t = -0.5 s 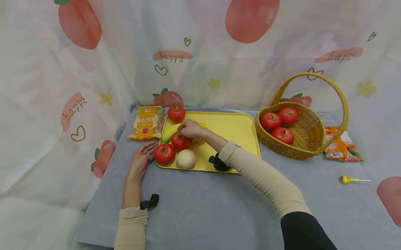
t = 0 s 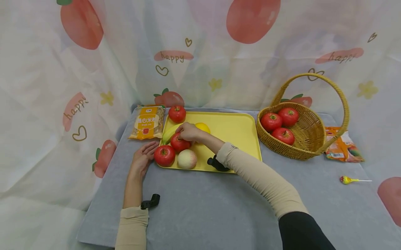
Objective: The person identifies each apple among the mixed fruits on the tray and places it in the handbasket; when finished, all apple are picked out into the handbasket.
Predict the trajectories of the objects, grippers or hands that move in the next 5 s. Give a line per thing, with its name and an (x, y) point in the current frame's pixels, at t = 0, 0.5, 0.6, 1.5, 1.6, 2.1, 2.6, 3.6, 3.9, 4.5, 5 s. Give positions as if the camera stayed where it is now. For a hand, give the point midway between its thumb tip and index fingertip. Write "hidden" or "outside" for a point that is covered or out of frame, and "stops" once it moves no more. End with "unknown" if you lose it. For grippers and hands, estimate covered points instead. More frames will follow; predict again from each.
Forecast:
red apple: (180, 142) (179, 140) (179, 139) (193, 131) (196, 131) (208, 126) (220, 125) (245, 122) (250, 121) (262, 119) (274, 121)
right hand: (184, 135) (184, 132) (185, 131) (199, 124) (202, 123) (214, 119) (226, 117) (251, 114) (256, 113) (269, 110) (281, 112)

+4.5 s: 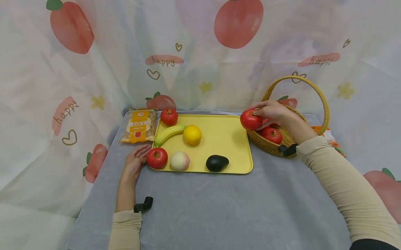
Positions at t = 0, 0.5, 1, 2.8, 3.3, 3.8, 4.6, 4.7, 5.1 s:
red apple: (251, 119) (262, 121) (272, 122) (287, 126) (287, 128) stops
right hand: (257, 111) (268, 112) (277, 112) (299, 120) unknown

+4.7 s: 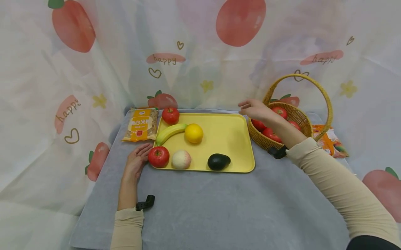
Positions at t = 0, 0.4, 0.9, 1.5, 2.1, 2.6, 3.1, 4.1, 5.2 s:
red apple: (159, 157) (159, 157) (159, 157) (159, 157) (159, 157) (157, 157) (157, 158) (156, 157) (184, 139)
right hand: (245, 109) (220, 117) (193, 132) (174, 141) (164, 146) (163, 148) (166, 149) (166, 148) (194, 132)

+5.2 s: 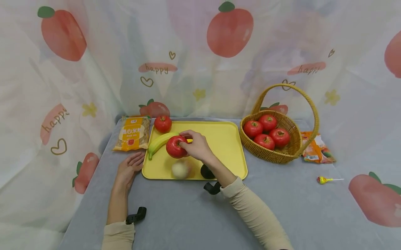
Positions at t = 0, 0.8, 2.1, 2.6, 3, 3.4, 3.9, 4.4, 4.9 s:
red apple: (177, 147) (210, 136) (257, 121) (261, 118) stops
right hand: (186, 139) (219, 129) (267, 114) (271, 112) (273, 110) (272, 111) (277, 107) (264, 97) (232, 98)

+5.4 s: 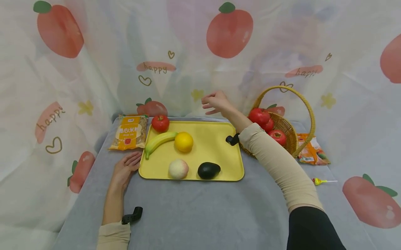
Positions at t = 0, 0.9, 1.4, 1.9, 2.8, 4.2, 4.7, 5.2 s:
red apple: (160, 123) (160, 123) (160, 123) (160, 123) (160, 123) (164, 117) (175, 119) (187, 121)
right hand: (208, 101) (183, 107) (180, 112) (176, 114) (174, 117) (175, 113) (186, 115) (198, 116)

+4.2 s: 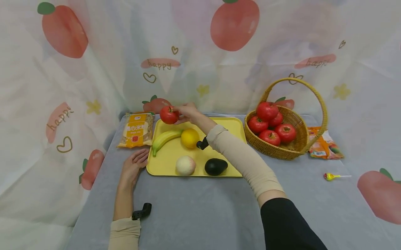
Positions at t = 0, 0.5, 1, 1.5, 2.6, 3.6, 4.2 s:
red apple: (169, 115) (180, 116) (192, 118) (200, 118) (239, 120) (270, 122) hidden
right hand: (181, 110) (192, 111) (203, 113) (211, 113) (252, 115) (282, 117) unknown

